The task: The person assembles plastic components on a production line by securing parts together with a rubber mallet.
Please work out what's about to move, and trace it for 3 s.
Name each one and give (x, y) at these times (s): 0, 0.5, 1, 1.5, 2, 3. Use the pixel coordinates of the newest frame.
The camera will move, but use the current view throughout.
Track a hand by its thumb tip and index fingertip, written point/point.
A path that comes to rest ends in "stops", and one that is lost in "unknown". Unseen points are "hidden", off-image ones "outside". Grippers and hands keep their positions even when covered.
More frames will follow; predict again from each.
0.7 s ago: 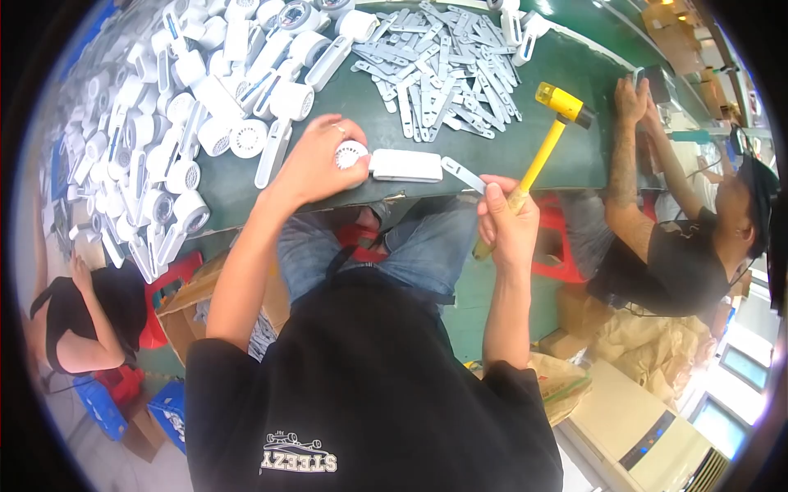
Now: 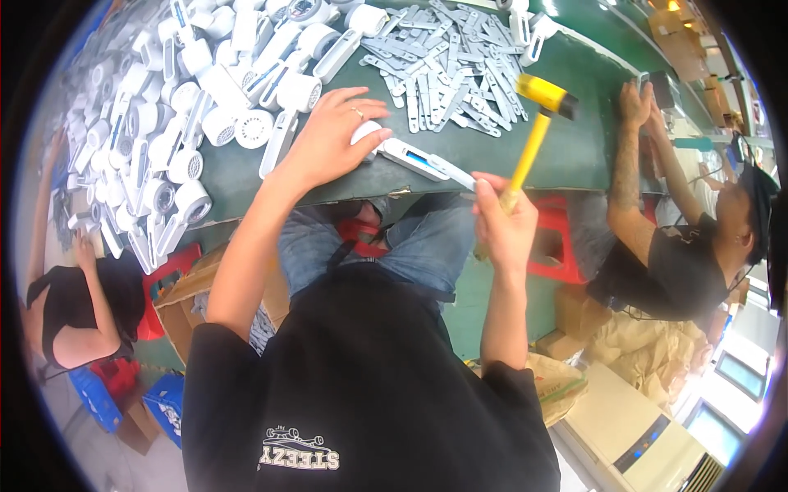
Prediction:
yellow-handled rubber mallet: (531, 148) (446, 121) (457, 128) (460, 128) (464, 209) (456, 200)
flat gray plastic cover strip: (454, 172) (417, 155) (417, 157) (425, 157) (427, 158) (416, 150)
left hand: (381, 143)/(380, 119) (395, 159)/(395, 136) (397, 163)/(394, 146) (400, 165)/(417, 155) (404, 164)/(419, 155) (405, 155)/(415, 93)
right hand: (478, 184)/(473, 178) (435, 162)/(437, 158) (432, 159)/(426, 158) (448, 170)/(449, 158) (463, 262)/(471, 232) (456, 248)/(463, 217)

